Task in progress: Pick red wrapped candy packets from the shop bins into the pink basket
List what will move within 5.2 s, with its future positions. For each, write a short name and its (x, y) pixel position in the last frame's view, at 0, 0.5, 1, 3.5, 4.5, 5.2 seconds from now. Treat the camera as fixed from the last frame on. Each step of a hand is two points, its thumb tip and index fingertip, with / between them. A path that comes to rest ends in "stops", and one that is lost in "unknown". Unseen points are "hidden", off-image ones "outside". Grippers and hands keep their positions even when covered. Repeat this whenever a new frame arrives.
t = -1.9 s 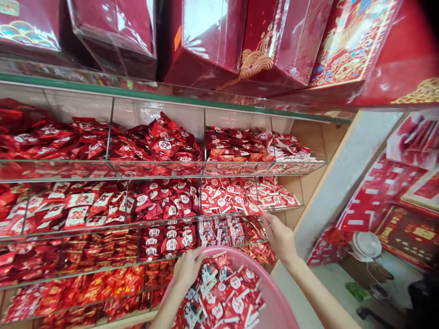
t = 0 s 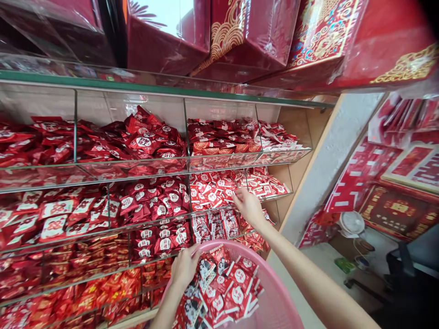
pink plastic basket: (230, 300) (229, 308) (225, 309) outside outside outside
red and white lollipop packet: hidden (228, 194) (228, 268) hidden hidden hidden
left hand: (199, 249)/(199, 244) (196, 248)/(196, 243) (196, 249)/(196, 244) outside outside outside
right hand: (233, 196)/(235, 196) (228, 190)/(235, 187) (229, 270)/(229, 264) outside outside outside

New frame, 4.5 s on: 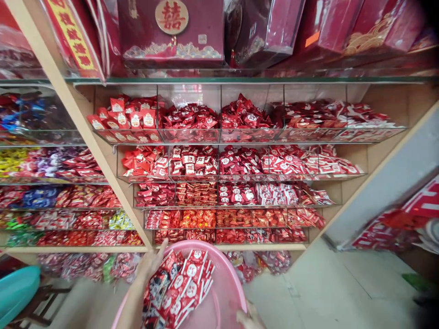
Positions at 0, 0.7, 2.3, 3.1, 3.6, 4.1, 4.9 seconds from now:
pink plastic basket: (184, 297) (184, 305) (237, 280) (212, 283) (183, 268) (178, 270) (169, 273)
left hand: (167, 243)/(165, 255) (170, 242)/(167, 254) (217, 213)/(212, 228) (198, 225)/(193, 241) (178, 214)/(172, 229) unknown
right hand: (238, 314)/(230, 302) (239, 318)/(226, 301) (274, 278)/(269, 284) (225, 223)/(225, 222) (210, 220)/(212, 222) (214, 216)/(218, 219) (213, 219)/(215, 223)

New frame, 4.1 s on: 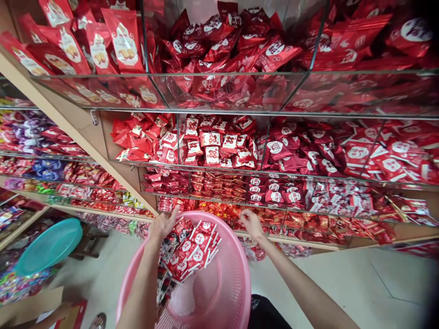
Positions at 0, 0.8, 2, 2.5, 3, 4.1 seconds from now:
pink plastic basket: (190, 282) (181, 282) (166, 264) (156, 260) (151, 260) (156, 269)
orange-red candy packet with gold print: hidden (236, 245) (189, 259) stops
right hand: (238, 214)/(241, 217) (242, 236)/(244, 239) (236, 220)/(236, 225) (218, 204)/(221, 207) (215, 200)/(215, 205) (189, 264)/(190, 266)

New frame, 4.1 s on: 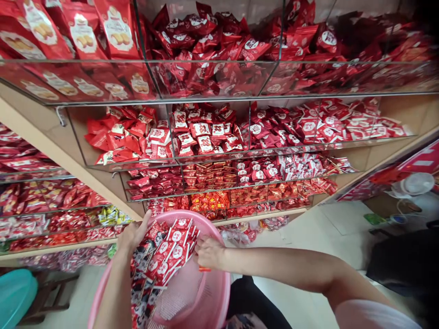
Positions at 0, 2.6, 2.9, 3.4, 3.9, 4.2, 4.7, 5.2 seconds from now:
pink plastic basket: (165, 277) (164, 275) (165, 274) (162, 270) (155, 275) (152, 271) (158, 263) (160, 261)
orange-red candy packet with gold print: hidden (207, 221) (199, 236) (189, 226) stops
left hand: (151, 215)/(145, 229) (151, 209)/(145, 224) (155, 206)/(148, 222) (150, 209)/(146, 225) (140, 219)/(135, 233) (133, 227)/(132, 231) (140, 224)/(136, 229) (145, 216)/(139, 230)
right hand: (199, 258)/(200, 260) (215, 215)/(215, 215) (200, 228)/(198, 232) (209, 211)/(205, 211) (222, 206)/(219, 202) (214, 199)/(215, 198) (215, 196)/(218, 196) (217, 195)/(218, 194)

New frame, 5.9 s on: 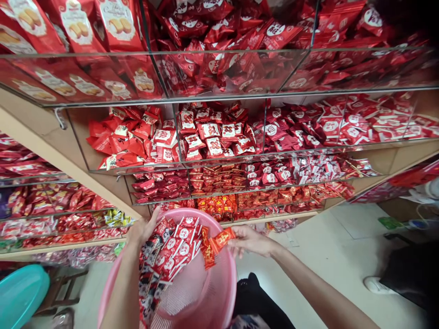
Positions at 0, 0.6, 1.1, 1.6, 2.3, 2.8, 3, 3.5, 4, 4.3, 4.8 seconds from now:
pink plastic basket: (170, 275) (166, 276) (163, 273) (162, 278) (166, 277) (169, 282) (169, 282) (164, 287) (159, 282) (162, 274) (165, 280)
orange-red candy packet with gold print: (222, 239) (201, 258) (201, 258) (201, 258) (201, 258) (201, 258) (201, 258) (201, 258) (201, 258) (201, 258) hidden
orange-red candy packet with gold print: hidden hidden hidden hidden (217, 202) (214, 236) (204, 244) (201, 248) (201, 248) (201, 248) hidden
orange-red candy packet with gold print: hidden hidden hidden hidden hidden hidden hidden hidden hidden (208, 207) (200, 242)
left hand: (160, 209)/(152, 225) (159, 214)/(153, 229) (147, 223)/(144, 237) (147, 223)/(144, 239) (152, 218)/(149, 234) (158, 216)/(151, 230) (158, 215)/(152, 230) (151, 221)/(146, 239) (142, 234)/(138, 240) (148, 224)/(144, 237) (151, 219)/(146, 235)
right hand: (228, 244)/(227, 243) (213, 225)/(214, 227) (212, 205)/(210, 204) (204, 203)/(205, 203) (214, 200)/(218, 199) (213, 240)/(213, 228) (205, 256)/(204, 237) (211, 213)/(208, 209) (206, 212)/(199, 210) (209, 209)/(206, 206) (201, 241)/(196, 230)

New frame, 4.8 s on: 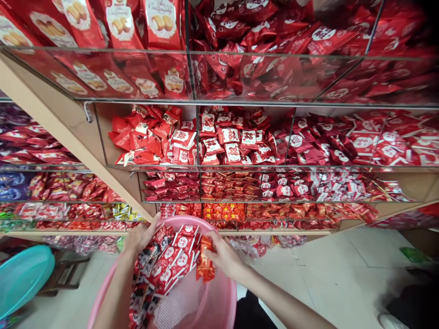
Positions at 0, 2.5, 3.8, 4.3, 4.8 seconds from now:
orange-red candy packet with gold print: hidden (240, 210) (199, 263) stops
left hand: (159, 218)/(152, 232) (158, 219)/(151, 231) (153, 224)/(145, 235) (148, 227)/(142, 235) (147, 224)/(142, 235)
right hand: (207, 248)/(203, 236) (243, 209)/(244, 208) (237, 206)/(236, 207) (234, 200)/(233, 201) unknown

